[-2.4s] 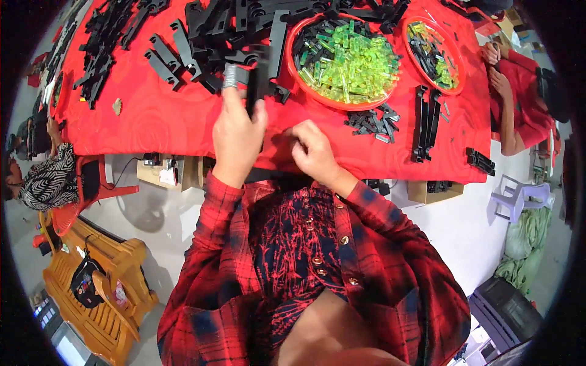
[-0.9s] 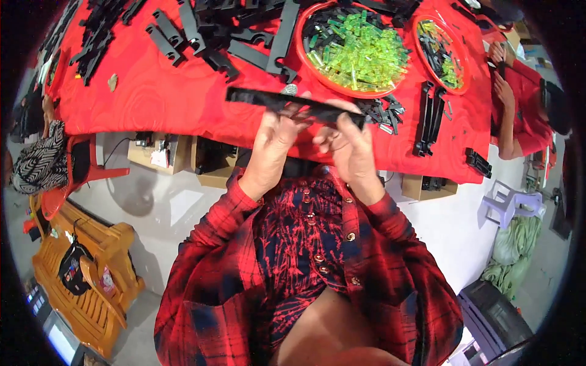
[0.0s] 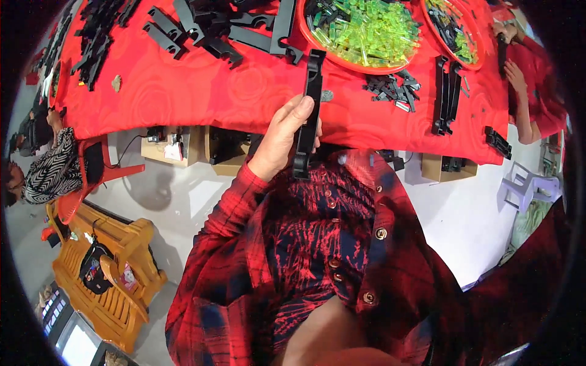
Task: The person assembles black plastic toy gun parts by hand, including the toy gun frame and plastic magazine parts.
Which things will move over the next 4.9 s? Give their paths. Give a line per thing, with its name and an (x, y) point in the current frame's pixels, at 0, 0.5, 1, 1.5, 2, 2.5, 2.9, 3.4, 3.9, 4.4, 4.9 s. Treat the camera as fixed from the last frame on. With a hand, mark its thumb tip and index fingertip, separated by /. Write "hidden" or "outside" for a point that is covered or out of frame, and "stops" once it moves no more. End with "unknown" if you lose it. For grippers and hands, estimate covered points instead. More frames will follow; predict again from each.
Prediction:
long black plastic toy gun frame: (309, 114) (306, 109) (308, 103) (310, 99) (306, 90) (312, 90) stops
small translucent green plastic piece: hidden hidden hidden hidden hidden (390, 21) (320, 69) (309, 83) stops
left hand: (306, 97)/(315, 116) (306, 100)/(313, 114) (305, 90)/(319, 99) (308, 88)/(320, 91) (295, 77)/(315, 85) (300, 80)/(321, 80) (302, 80)/(321, 82) (302, 81)/(319, 77) stops

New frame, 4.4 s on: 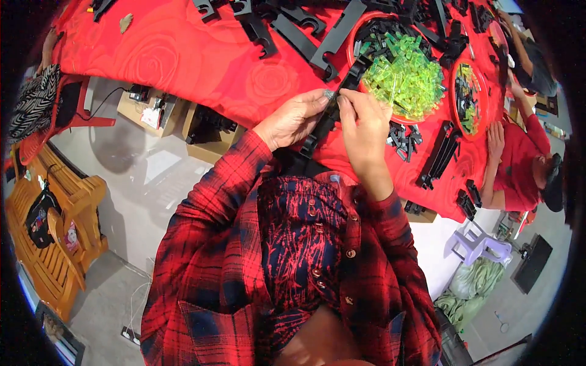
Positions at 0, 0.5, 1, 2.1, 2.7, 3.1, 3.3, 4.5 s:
left hand: (326, 97)/(340, 96) (326, 98)/(339, 97) (328, 100)/(341, 97) (329, 101)/(343, 99) (329, 101)/(343, 101) (329, 102)/(343, 101) (329, 101)/(342, 98) (315, 86)/(335, 85)
right hand: (342, 101)/(343, 94) (342, 105)/(345, 97) (345, 103)/(349, 99) (346, 102)/(349, 105) (342, 103)/(343, 104) (341, 109)/(343, 109) (342, 107)/(343, 104) (322, 100)/(335, 99)

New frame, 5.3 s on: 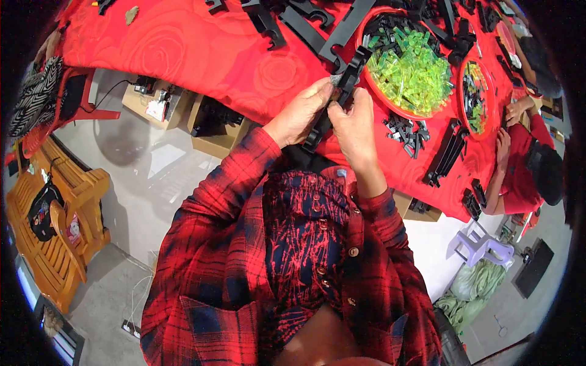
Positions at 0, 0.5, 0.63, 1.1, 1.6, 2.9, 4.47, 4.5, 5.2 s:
long black plastic toy gun frame: (338, 99) (341, 98) (341, 98) (338, 105) (338, 113) stops
left hand: (330, 83)/(347, 81) (333, 84)/(349, 82) (332, 84)/(347, 82) (329, 84)/(348, 85) (326, 91)/(349, 99) (328, 98)/(352, 101) (324, 102)/(342, 111) (323, 102)/(342, 111) (324, 112)/(328, 97)
right hand: (332, 103)/(343, 103) (338, 98)/(342, 99) (338, 96)/(341, 99) (336, 105)/(335, 104) (382, 101)/(372, 88) (373, 111)/(368, 91) (338, 105)/(337, 102) (338, 104)/(337, 103) (332, 113)/(334, 102)

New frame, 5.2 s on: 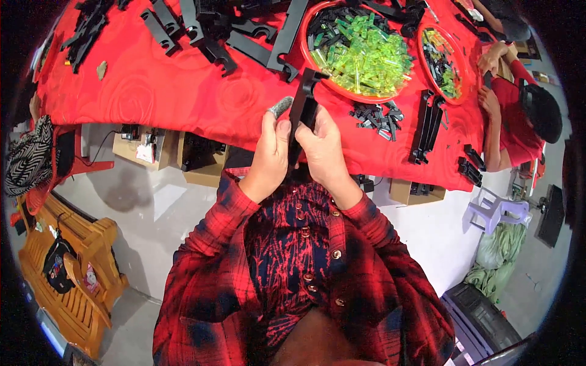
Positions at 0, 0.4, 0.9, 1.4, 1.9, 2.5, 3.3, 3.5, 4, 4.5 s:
long black plastic toy gun frame: (299, 119) (293, 124) (293, 130) (294, 141) (289, 149) (290, 156) (279, 166) (280, 166) (282, 169) (283, 170)
small black plastic insert: hidden hidden hidden hidden hidden (386, 113) (318, 169) (316, 169) (315, 170) (311, 175)
left hand: (285, 121)/(288, 105) (279, 120)/(286, 112) (279, 117)/(293, 131) (303, 152)/(299, 143) (297, 160)/(298, 146) (295, 171)/(295, 153) (297, 189)/(295, 157) (296, 188)/(294, 158) (297, 188)/(296, 164) (291, 176)/(299, 164)
right hand: (294, 119)/(293, 109) (283, 131)/(286, 116) (368, 133)/(377, 117) (396, 132)/(399, 120) (394, 113)/(393, 104) (390, 112)/(391, 107) (322, 160)/(314, 152) (323, 160)/(317, 155) (323, 162)/(317, 157) (321, 170)/(316, 163)

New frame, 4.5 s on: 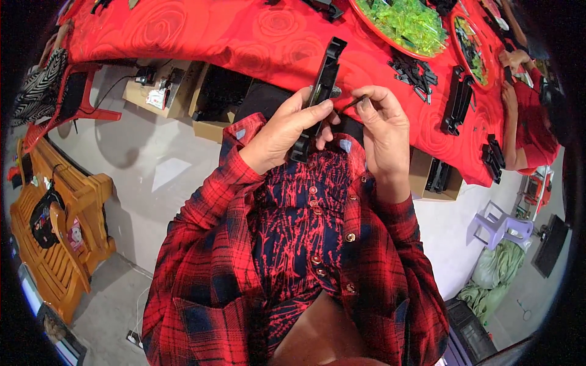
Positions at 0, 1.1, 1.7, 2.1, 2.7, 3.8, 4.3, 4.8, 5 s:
long black plastic toy gun frame: (319, 99) (322, 98) (325, 111) (324, 116) (333, 111) (339, 104) (341, 106) (343, 109) (346, 109)
small black plastic insert: (353, 103) (338, 94) (327, 108) (328, 111) hidden hidden hidden hidden hidden
left hand: (329, 103)/(336, 98) (299, 77)/(335, 101) (299, 75)/(343, 113) (299, 79)/(340, 123) (338, 110)/(347, 117) (335, 110)/(344, 113) (340, 110)/(350, 113) (343, 111)/(346, 125) (344, 112)/(349, 124)
right hand: (365, 97)/(359, 91) (356, 87)/(358, 85) (342, 89)/(342, 88) (344, 90)/(344, 90) (344, 97)/(344, 95) (353, 85)/(369, 64) (354, 90)/(374, 66) (355, 99)/(384, 70) (352, 104)/(383, 76)

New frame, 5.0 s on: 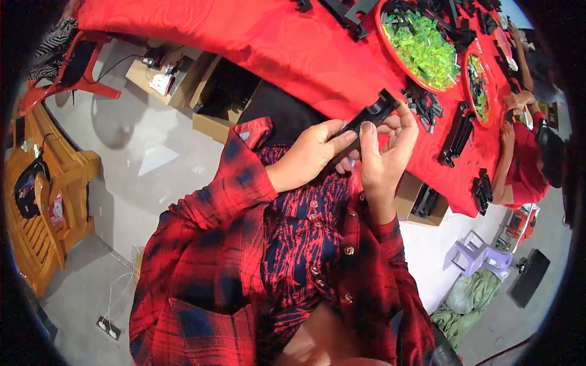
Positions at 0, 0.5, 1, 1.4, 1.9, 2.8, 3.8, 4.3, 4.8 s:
long black plastic toy gun frame: (356, 130) (354, 137) (355, 136) (354, 137) (355, 134) (353, 129) (335, 85) (344, 86) (355, 108)
left hand: (354, 133)/(356, 145) (351, 137)/(353, 150) (353, 149)/(366, 138) (331, 155)/(365, 136) (350, 136)/(359, 144) (352, 131)/(350, 145) (338, 83)/(348, 83) (336, 95)/(331, 95) (345, 117)/(338, 116)
right hand: (363, 126)/(396, 103) (350, 141)/(396, 118) (383, 116)/(407, 95) (384, 113)/(406, 96) (381, 114)/(405, 96) (372, 119)/(404, 103) (354, 132)/(374, 121) (355, 135)/(357, 122) (406, 76)/(392, 61)

